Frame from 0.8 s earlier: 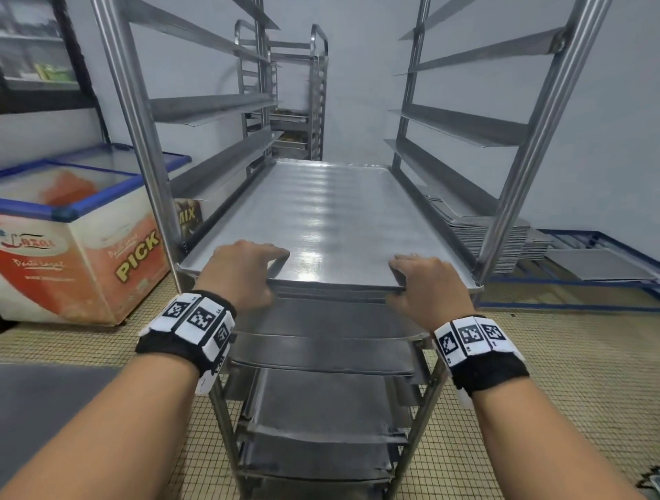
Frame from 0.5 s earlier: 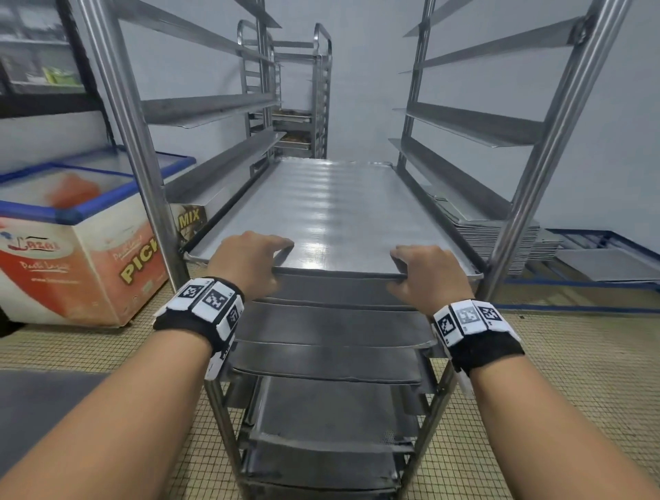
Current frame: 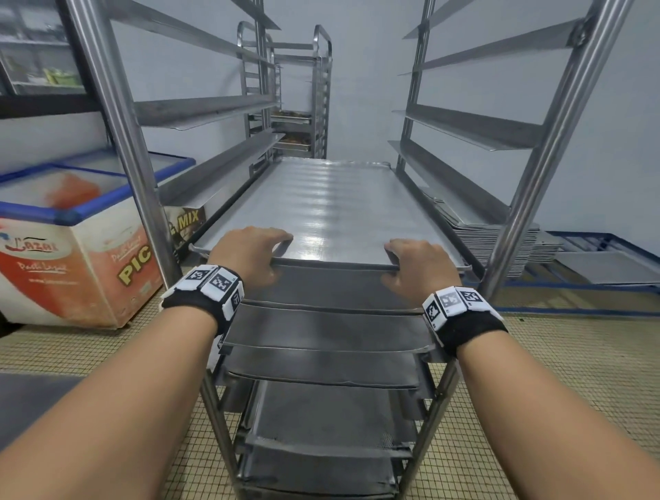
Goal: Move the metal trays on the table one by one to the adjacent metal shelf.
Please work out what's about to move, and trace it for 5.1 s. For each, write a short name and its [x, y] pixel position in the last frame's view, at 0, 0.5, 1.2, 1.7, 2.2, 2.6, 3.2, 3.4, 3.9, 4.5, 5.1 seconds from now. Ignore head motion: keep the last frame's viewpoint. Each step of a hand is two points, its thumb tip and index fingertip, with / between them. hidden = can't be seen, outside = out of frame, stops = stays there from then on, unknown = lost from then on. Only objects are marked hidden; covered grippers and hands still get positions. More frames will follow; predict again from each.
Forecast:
flat metal baking tray: [332, 206] [330, 206] [325, 192] [324, 176] [315, 163] [327, 156] [376, 150] [387, 148] [410, 146] [429, 143] [419, 135]
tall steel rack trolley with empty trays: [330, 268] [330, 268] [322, 224] [321, 198] [306, 181] [320, 172] [374, 163] [385, 160] [412, 158] [434, 154] [424, 143]
left hand: [273, 271]/[288, 244] [211, 170]/[143, 125] [153, 141]/[138, 148] [193, 132]/[180, 138] [213, 122]/[203, 124] [247, 120]/[237, 121] [303, 119]/[295, 120] [315, 118]/[306, 119] [336, 118]/[327, 119] [361, 119]/[353, 119] [364, 116]/[354, 116]
right hand: [388, 277]/[399, 268] [452, 198]/[491, 181] [507, 169]/[524, 173] [477, 154]/[490, 159] [449, 151]/[464, 155] [453, 145]/[469, 148] [482, 138]/[492, 140] [487, 138]/[495, 140] [498, 135]/[506, 136] [501, 131]/[508, 131] [484, 126]/[490, 126]

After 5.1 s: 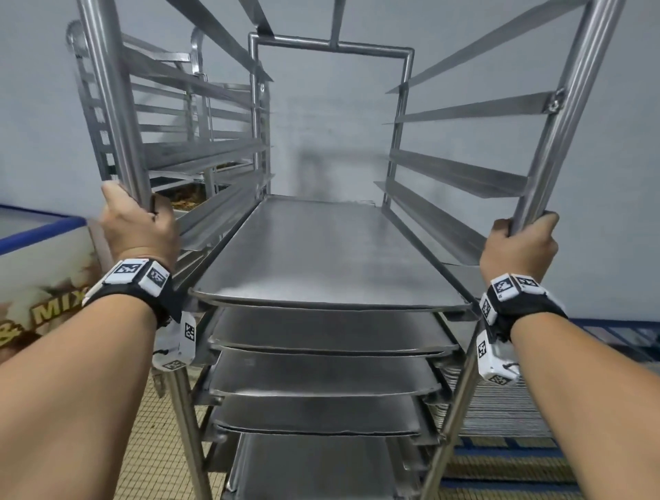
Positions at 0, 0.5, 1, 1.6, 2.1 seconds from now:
flat metal baking tray: [326, 248] [341, 217] [355, 199] [352, 186] [348, 180]
tall steel rack trolley with empty trays: [326, 287] [342, 244] [357, 220] [352, 202] [348, 194]
left hand: [153, 193]/[130, 194] [222, 180]/[204, 177] [263, 168]/[249, 165] [281, 161]/[271, 160] [283, 157]/[276, 156]
right hand: [514, 223]/[530, 223] [480, 200]/[491, 199] [461, 184]/[468, 185] [438, 175]/[444, 175] [426, 170]/[432, 171]

